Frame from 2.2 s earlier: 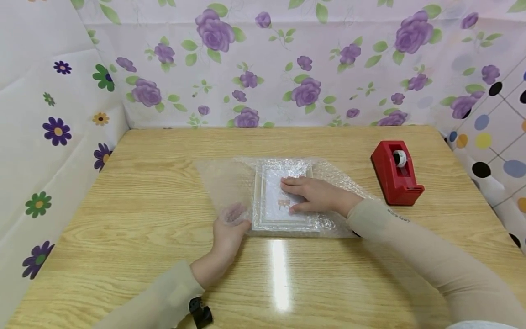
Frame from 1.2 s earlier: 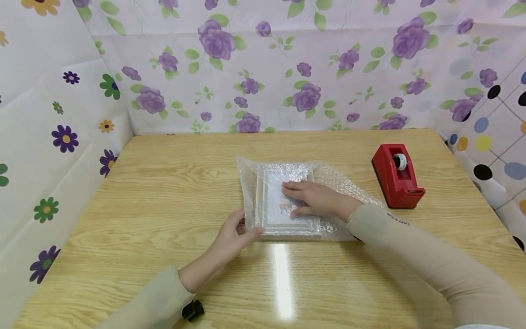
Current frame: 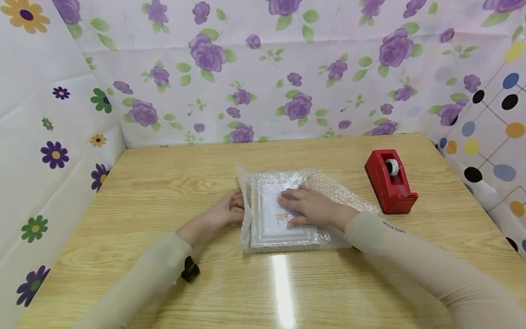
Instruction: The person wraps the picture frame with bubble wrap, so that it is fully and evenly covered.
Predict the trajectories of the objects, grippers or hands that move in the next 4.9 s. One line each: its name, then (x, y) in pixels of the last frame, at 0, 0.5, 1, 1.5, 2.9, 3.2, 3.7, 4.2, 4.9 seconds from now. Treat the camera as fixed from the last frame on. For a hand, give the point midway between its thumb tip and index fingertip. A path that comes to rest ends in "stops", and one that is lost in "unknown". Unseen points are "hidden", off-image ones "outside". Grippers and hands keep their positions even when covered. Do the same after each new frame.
left hand: (243, 201) (244, 191) (249, 191) (252, 191) (265, 196) (267, 197) (268, 199) (270, 200) unknown

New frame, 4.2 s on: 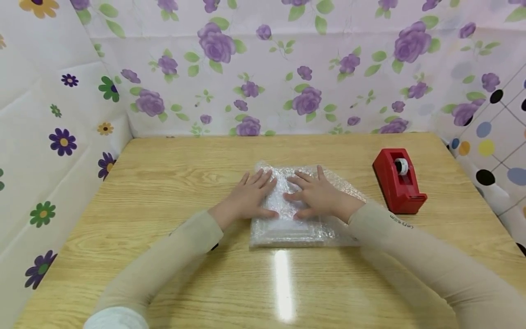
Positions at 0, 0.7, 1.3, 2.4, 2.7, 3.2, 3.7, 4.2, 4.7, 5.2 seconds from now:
right hand: (285, 205) (285, 205) (307, 205) (325, 240) (324, 236) (326, 234) (326, 235) (326, 238) (320, 228) (322, 242)

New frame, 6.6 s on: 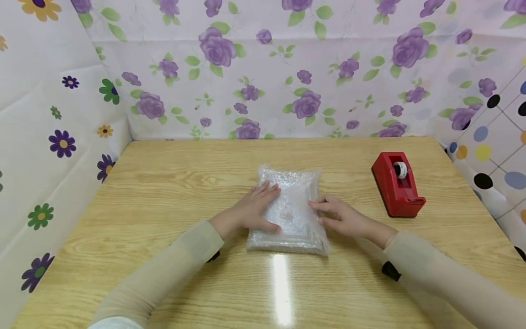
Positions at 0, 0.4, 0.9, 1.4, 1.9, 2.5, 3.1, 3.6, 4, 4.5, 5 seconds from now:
right hand: (309, 210) (307, 212) (305, 212) (300, 215) (299, 216) (296, 215) (299, 215) (303, 208) (307, 183) (302, 184) (294, 208)

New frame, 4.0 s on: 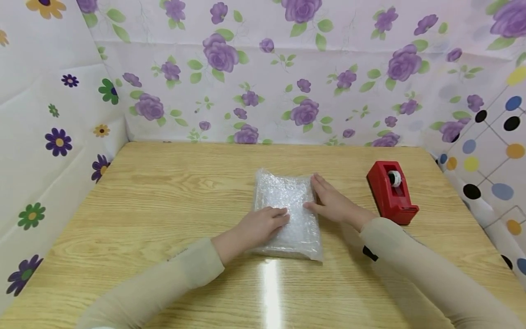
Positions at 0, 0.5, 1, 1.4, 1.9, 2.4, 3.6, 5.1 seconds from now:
clear bubble wrap sheet: (285, 215) (285, 215) (285, 216) (285, 216) (282, 204) stops
white picture frame: (285, 216) (285, 216) (285, 217) (285, 217) (282, 204) stops
left hand: (283, 221) (282, 221) (283, 221) (281, 218) (279, 208) stops
right hand: (304, 189) (299, 190) (291, 214) (289, 222) (288, 211) (285, 212) (332, 191) (396, 197)

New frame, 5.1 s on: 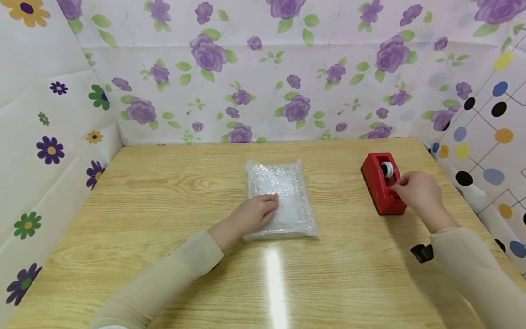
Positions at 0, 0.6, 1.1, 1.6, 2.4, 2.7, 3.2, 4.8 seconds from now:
strip of clear tape: hidden hidden (394, 182) (398, 190) (404, 204) (402, 203) (402, 202) (393, 219)
right hand: (389, 188) (387, 181) (386, 183) (395, 195) (405, 214) (394, 206) (393, 204) (385, 215)

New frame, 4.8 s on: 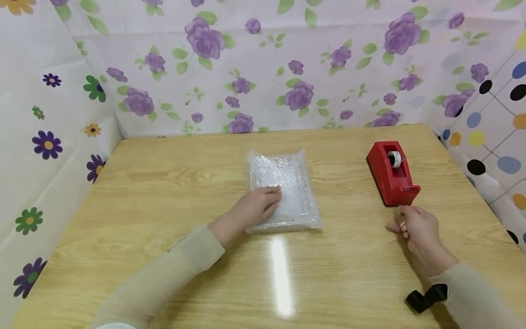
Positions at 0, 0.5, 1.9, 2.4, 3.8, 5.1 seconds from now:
strip of clear tape: (400, 210) (385, 213) (301, 165) (262, 167) (269, 190) (271, 194)
left hand: (277, 198) (276, 199) (272, 204) (271, 210) (276, 213) (271, 216)
right hand: (391, 206) (379, 208) (297, 167) (259, 168) (270, 188) (272, 193)

